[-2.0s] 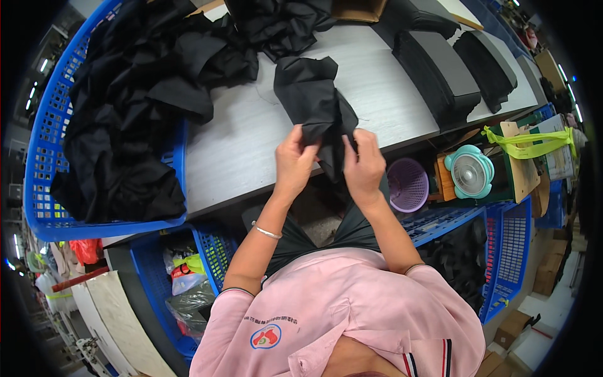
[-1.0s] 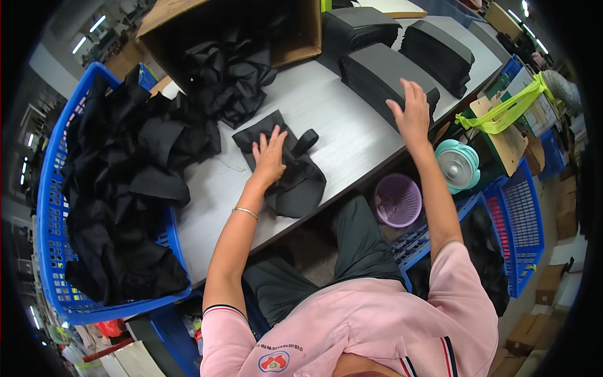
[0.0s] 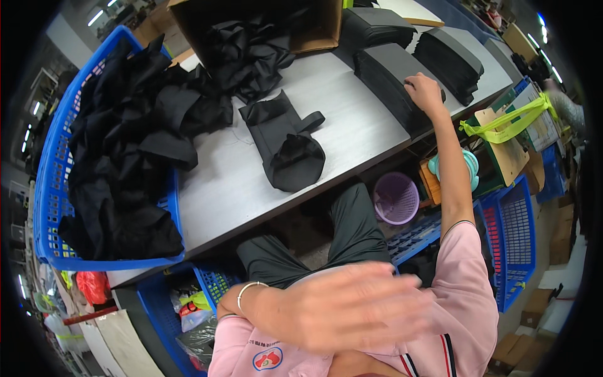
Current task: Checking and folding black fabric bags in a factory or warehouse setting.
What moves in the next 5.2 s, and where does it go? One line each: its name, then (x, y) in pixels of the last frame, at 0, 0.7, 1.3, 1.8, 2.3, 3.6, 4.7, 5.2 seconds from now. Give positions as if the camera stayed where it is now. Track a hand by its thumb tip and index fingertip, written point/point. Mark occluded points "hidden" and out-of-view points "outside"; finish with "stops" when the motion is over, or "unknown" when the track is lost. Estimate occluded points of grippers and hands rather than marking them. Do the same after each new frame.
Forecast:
black fabric bag with loop: (285, 143) (285, 143) (285, 143) (285, 143) (293, 141) (315, 165) (308, 151) (303, 154)
dark gray stiffener sheet: (403, 68) (360, 163) (333, 195) (325, 205) (315, 180) hidden hidden hidden
left hand: (380, 312)/(413, 299) (330, 193)/(351, 193) (344, 201)/(354, 192) (290, 195)/(281, 183) (297, 179)/(308, 158) (312, 216)/(314, 187) (295, 210)/(291, 188) (301, 212)/(306, 201)
right hand: (406, 86)/(407, 82) (361, 198)/(364, 193) (362, 226)/(367, 227) (354, 226)/(351, 207) (335, 201)/(327, 181) (336, 171)/(330, 165) (321, 174)/(317, 162) (309, 203)/(307, 195)

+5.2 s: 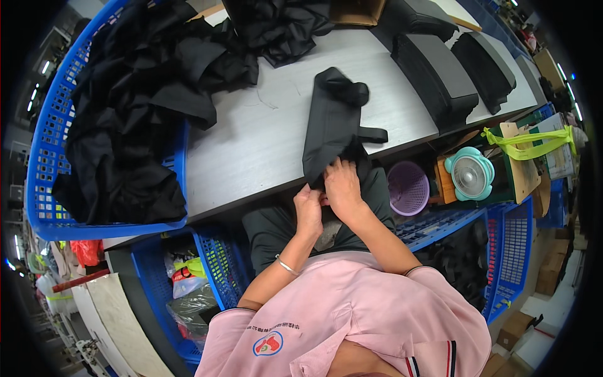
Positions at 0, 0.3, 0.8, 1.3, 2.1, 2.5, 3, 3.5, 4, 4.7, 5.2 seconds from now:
black fabric bag with loop: (334, 127) (329, 123) (337, 138) (321, 166) (356, 202) (438, 277) (427, 321) hidden hidden hidden hidden
black fabric bag with loop: (187, 102) (187, 102) (187, 102) (187, 102) (187, 102) (187, 102) (187, 102) (187, 102) (187, 102) (224, 112) (330, 162)
left hand: (318, 187)/(325, 177) (333, 192)/(337, 184) (325, 205)/(328, 188) (308, 180)/(312, 176) (317, 184)/(331, 180) (356, 208)/(360, 203) (352, 219)/(353, 216) (345, 223)/(347, 218) (290, 164)/(291, 156) (246, 126)/(246, 121) (374, 221)/(378, 215)
right hand: (328, 179)/(327, 170) (321, 172)/(318, 166) (321, 183)/(326, 179) (343, 220)/(336, 220) (376, 190)/(369, 188) (453, 278)/(451, 279) (419, 310)/(425, 318) (418, 303)/(427, 310) (436, 291)/(444, 293) (371, 207)/(369, 204) (320, 99)/(315, 102)

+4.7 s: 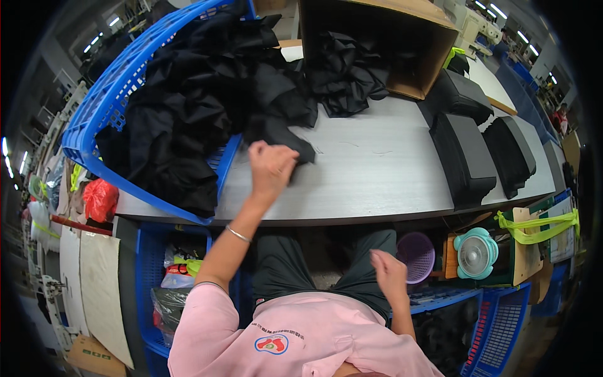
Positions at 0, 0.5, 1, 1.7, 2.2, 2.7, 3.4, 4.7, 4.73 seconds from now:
black fabric bag with loop: (281, 141) (354, 211) (379, 232) (385, 217) (360, 213) (344, 229) (355, 250) (309, 227) (308, 227)
left hand: (293, 160)/(295, 156) (377, 270)/(382, 265) (365, 220)/(359, 197) (374, 261)/(379, 243) (340, 190)/(346, 193) (346, 191)/(345, 193) (334, 215)/(348, 218) (332, 230)/(335, 200) (331, 234)/(334, 204)
right hand: (377, 260)/(376, 258) (359, 156)/(354, 157) (376, 192)/(377, 179) (379, 205)/(375, 195) (334, 226)/(337, 207) (361, 238)/(386, 215) (361, 205)/(356, 210) (372, 222)/(370, 212) (372, 220)/(371, 210)

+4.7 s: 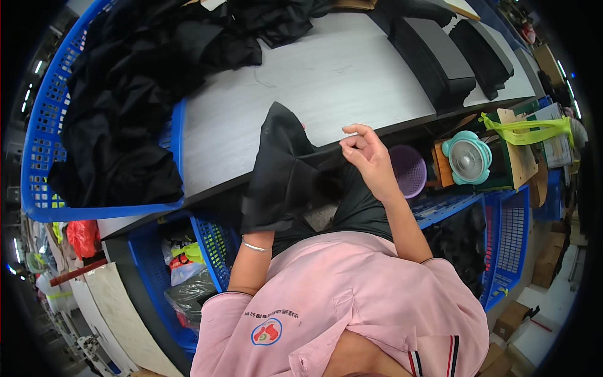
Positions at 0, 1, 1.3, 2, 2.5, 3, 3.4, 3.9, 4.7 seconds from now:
black fabric bag with loop: (283, 170) (297, 148) (307, 162) (298, 164) (290, 140) (315, 105) (326, 108) (325, 96) (325, 82)
left hand: (310, 169)/(303, 135) (322, 152)/(326, 123) (325, 170)/(319, 141) (319, 170)/(314, 149) (294, 157)/(295, 138) (267, 148)/(265, 139) (296, 109)/(307, 102) (310, 116)/(310, 107) (292, 117)/(287, 97)
right hand: (352, 142)/(347, 131) (370, 115)/(373, 104) (343, 134)/(347, 113) (335, 145)/(338, 129) (351, 128)/(349, 132) (367, 112)/(363, 112) (336, 127)/(332, 116) (320, 134)/(323, 126) (356, 117)/(361, 100)

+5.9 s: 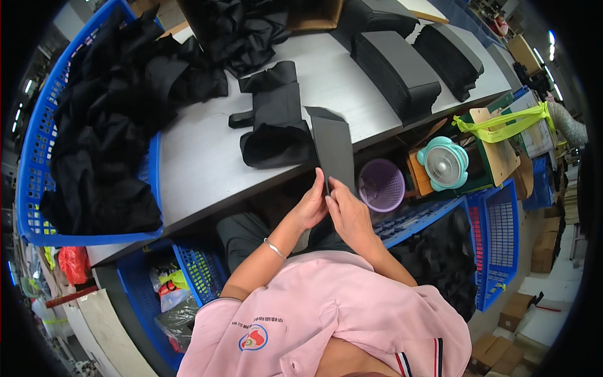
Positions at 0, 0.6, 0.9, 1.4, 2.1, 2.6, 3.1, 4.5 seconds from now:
black fabric bag with loop: (275, 118) (275, 118) (275, 118) (272, 107) (307, 134) (310, 149) (301, 178) (291, 122)
dark gray stiffener sheet: (334, 153) (310, 183) (306, 196) (310, 194) (314, 192) (324, 190) (312, 200) hidden
left hand: (316, 169)/(343, 173) (320, 184)/(327, 174) (254, 166)/(251, 152) (296, 164)/(310, 150) (289, 201)/(277, 166) (298, 195)/(301, 163) (305, 214)/(299, 184) (299, 181)/(308, 191)
right hand: (329, 200)/(334, 194) (329, 218)/(336, 194) (332, 221)/(325, 204) (314, 167)/(308, 144) (319, 148)/(314, 138) (326, 156)/(316, 146) (313, 167)/(301, 160) (287, 170)/(286, 158)

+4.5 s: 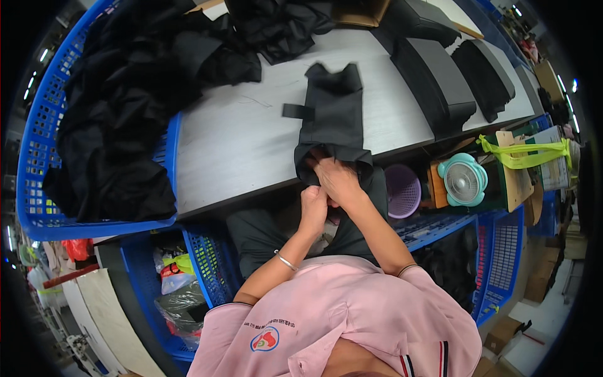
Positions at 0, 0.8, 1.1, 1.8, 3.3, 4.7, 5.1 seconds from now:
black fabric bag with loop: (333, 123) (328, 157) (319, 174) (330, 195) hidden hidden hidden
pile of black fabric bags: (122, 104) (122, 104) (122, 104) (122, 104) (122, 104) (157, 97) (176, 94)
left hand: (326, 183)/(334, 194) (305, 176)/(311, 172) (292, 185)/(298, 181) (293, 199)/(297, 192) (315, 183)/(316, 171) (194, 106)/(190, 98) (198, 117)/(200, 98)
right hand: (315, 169)/(315, 157) (314, 219)/(320, 212) (357, 215)/(349, 202) (400, 163)/(416, 139) (451, 329)/(456, 337) (284, 153)/(277, 121) (269, 158)/(272, 137)

